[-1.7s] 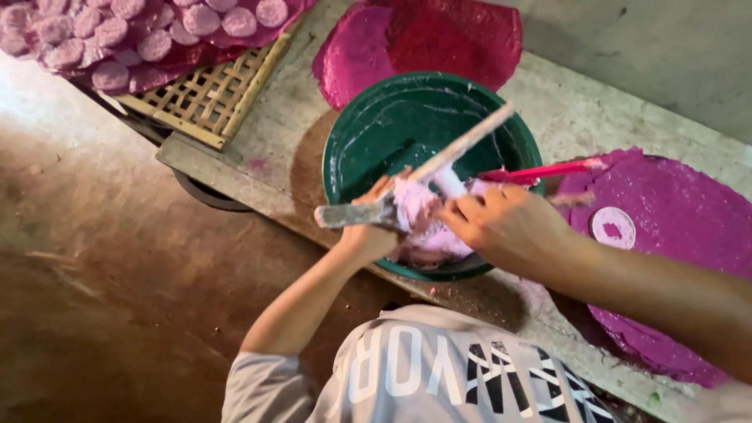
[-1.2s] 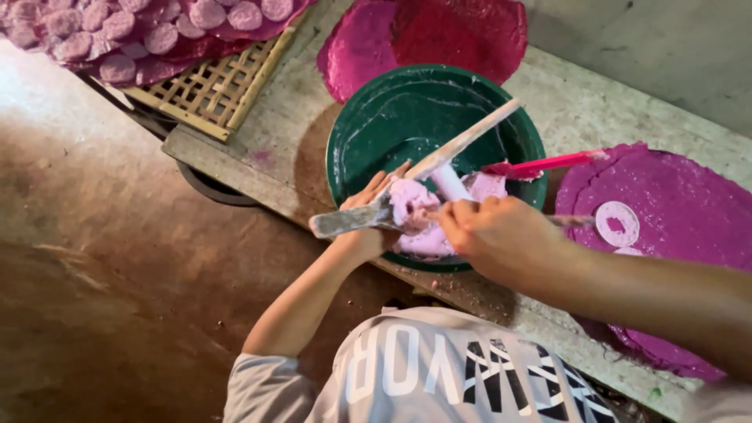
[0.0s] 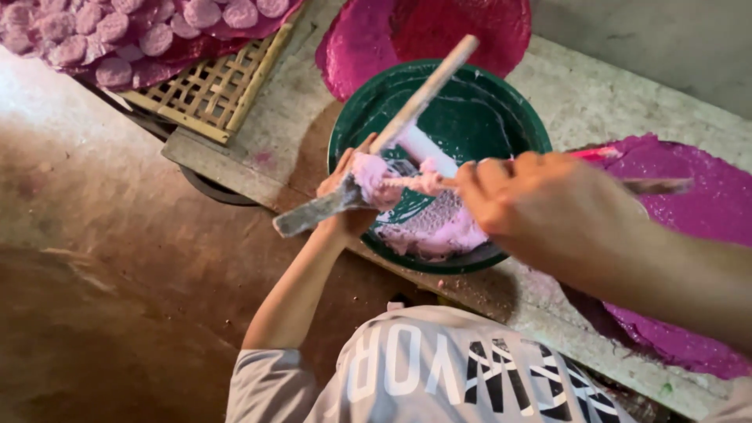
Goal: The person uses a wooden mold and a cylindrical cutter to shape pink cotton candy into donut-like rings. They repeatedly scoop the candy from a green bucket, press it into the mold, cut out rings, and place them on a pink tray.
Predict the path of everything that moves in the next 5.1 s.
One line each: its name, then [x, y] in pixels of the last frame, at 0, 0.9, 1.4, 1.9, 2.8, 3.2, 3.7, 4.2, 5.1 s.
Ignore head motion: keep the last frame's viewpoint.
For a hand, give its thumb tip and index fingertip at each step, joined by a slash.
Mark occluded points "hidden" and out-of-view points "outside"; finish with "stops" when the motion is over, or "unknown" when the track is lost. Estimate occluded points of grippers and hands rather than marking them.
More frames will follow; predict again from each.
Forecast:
wooden dough press with brass cylinder: [370, 170] [402, 174] [352, 121] [361, 115] [576, 218] [647, 311] [688, 294] [713, 255] [684, 231]
wooden scooping stick: [529, 184] [503, 191] [425, 182] [429, 184] [456, 219] [468, 234] stops
left hand: [400, 190]/[388, 148] [413, 189]/[408, 140] [359, 128]/[333, 113] [370, 128]/[333, 80] [509, 263]/[524, 234] [606, 331]/[627, 302] [674, 328]/[681, 302] [676, 159]/[715, 162] [632, 134]/[666, 144]
right hand: [501, 193]/[487, 171] [455, 197]/[453, 183] [446, 220]/[427, 173] [446, 212]/[440, 183] [717, 226]/[676, 131] outside outside/[699, 302] outside/[711, 314] [750, 265]/[673, 280]

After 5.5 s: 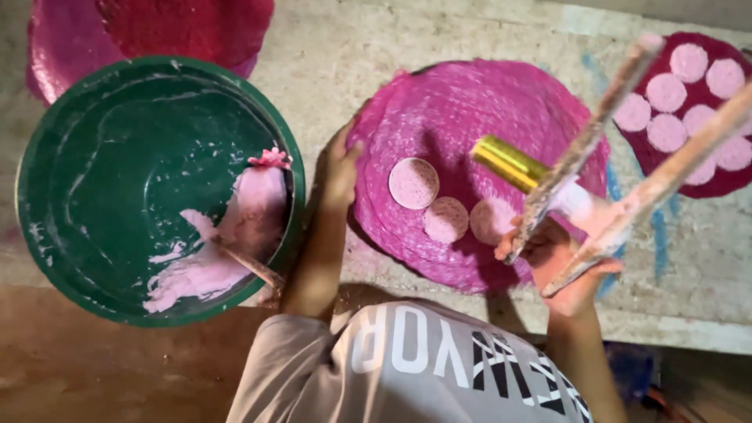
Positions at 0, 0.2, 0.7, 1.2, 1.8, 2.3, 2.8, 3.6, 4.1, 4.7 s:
wooden dough press with brass cylinder: [587, 200] [609, 208] [619, 222] [623, 226] [469, 198] [426, 166] [440, 156] [430, 157] [452, 158] [616, 213]
white ring mold: [414, 183] [414, 183] [457, 209] [431, 181] [413, 191] [413, 191] [413, 191] [413, 191] [413, 191] [415, 141]
round magenta tray: [476, 176] [473, 154] stops
left hand: [363, 144]/[358, 118] [362, 191]/[346, 167] [448, 240]/[445, 170] [432, 214]/[410, 144] [350, 100]/[443, 80] [315, 95]/[342, 103] [348, 89]/[367, 96] [342, 80]/[363, 91] [370, 120]/[374, 88] [412, 168]/[394, 96]
right hand: [630, 271]/[527, 220] [645, 282]/[557, 223] [646, 290]/[568, 230] [650, 296]/[562, 231] [540, 213]/[480, 232] [479, 173]/[487, 228] [485, 170]/[489, 200] [482, 168]/[489, 210] [514, 216]/[473, 212] [635, 276]/[578, 229]

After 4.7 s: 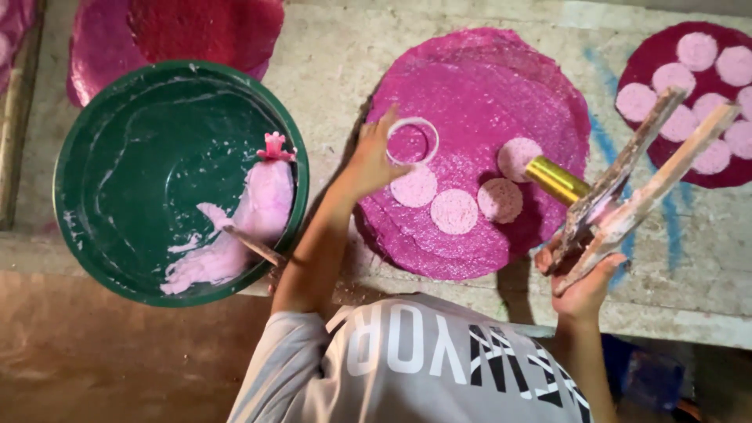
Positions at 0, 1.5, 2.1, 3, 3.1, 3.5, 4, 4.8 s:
wooden dough press with brass cylinder: [611, 206] [144, 283] outside [70, 210] [85, 208] [29, 204] [87, 180] [14, 185]
wooden scooping stick: [243, 236] hidden [206, 193] [25, 230] [58, 214] [158, 190] [217, 225] [172, 180]
white ring mold: [411, 142] hidden [319, 171] stops
left hand: [412, 170]/[392, 103] [154, 296]/[155, 273] [29, 247]/outside [106, 214]/[50, 188] [123, 214]/[84, 200] [82, 214]/[61, 206] [127, 204]/[105, 185] [66, 203]/[33, 183]
right hand: [632, 266]/[577, 224] [178, 200]/[152, 207] [236, 192]/[227, 174] [154, 240]/[130, 245] [182, 227]/[111, 204] [223, 210]/[213, 207] [251, 225]/[261, 243] [221, 211]/[228, 212]

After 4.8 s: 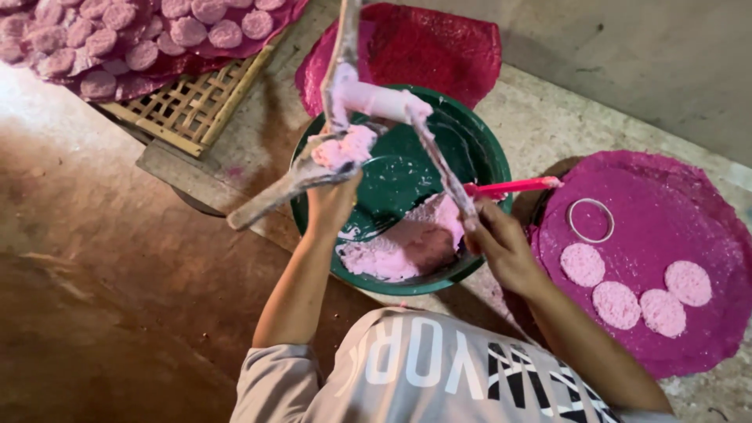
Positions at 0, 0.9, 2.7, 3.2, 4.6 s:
wooden dough press with brass cylinder: [341, 135] [344, 131] [353, 141] [363, 128] [496, 303]
wooden scooping stick: [452, 182] [409, 205] [405, 171] [412, 199] [429, 233]
left hand: [360, 163]/[351, 140] [344, 139]/[331, 118] [347, 147]/[329, 123] [374, 153]/[343, 107] [472, 300]/[477, 279]
right hand: [466, 222]/[463, 225] [424, 230]/[415, 196] [440, 214]/[420, 171] [444, 231]/[431, 198] [592, 276]/[575, 261]

